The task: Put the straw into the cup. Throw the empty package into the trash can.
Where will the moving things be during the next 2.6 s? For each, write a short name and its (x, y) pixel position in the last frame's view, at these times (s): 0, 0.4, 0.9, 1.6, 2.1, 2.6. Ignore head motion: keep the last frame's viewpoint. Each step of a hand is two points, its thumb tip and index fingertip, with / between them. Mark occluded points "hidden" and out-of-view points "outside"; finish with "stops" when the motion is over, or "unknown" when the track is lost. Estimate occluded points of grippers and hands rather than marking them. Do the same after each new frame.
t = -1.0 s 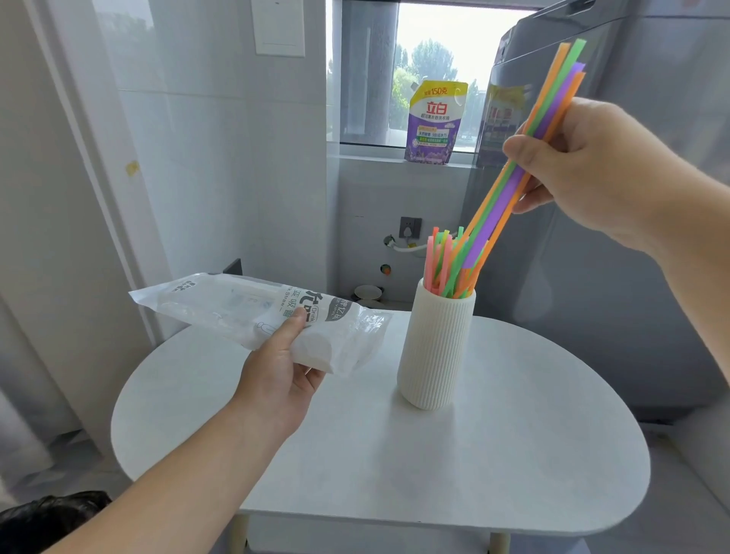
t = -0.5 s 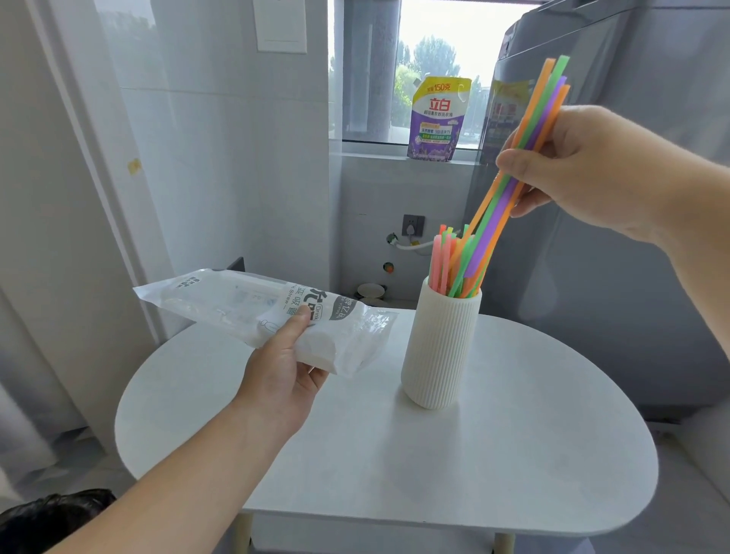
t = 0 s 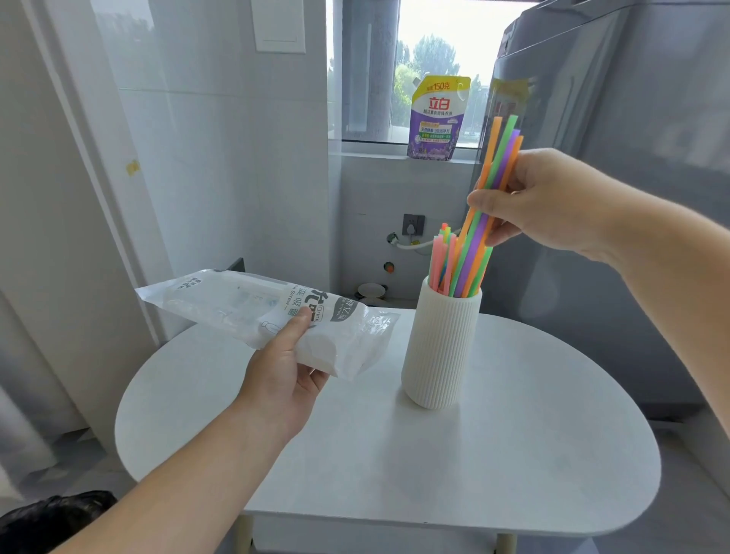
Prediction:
bunch of colorful straws: (482, 219) (470, 242) (455, 265) stops
white plastic straw package: (273, 315) (274, 311) (294, 304) (302, 312) (189, 384) outside
left hand: (316, 308)/(315, 298) (319, 305)/(320, 296) (335, 312)/(336, 298) (334, 314)/(341, 302) (228, 386)/(257, 378) outside
right hand: (466, 193)/(472, 202) (451, 222)/(481, 158) (449, 251)/(452, 219) (438, 298)/(450, 325) (288, 400)/(275, 407) outside

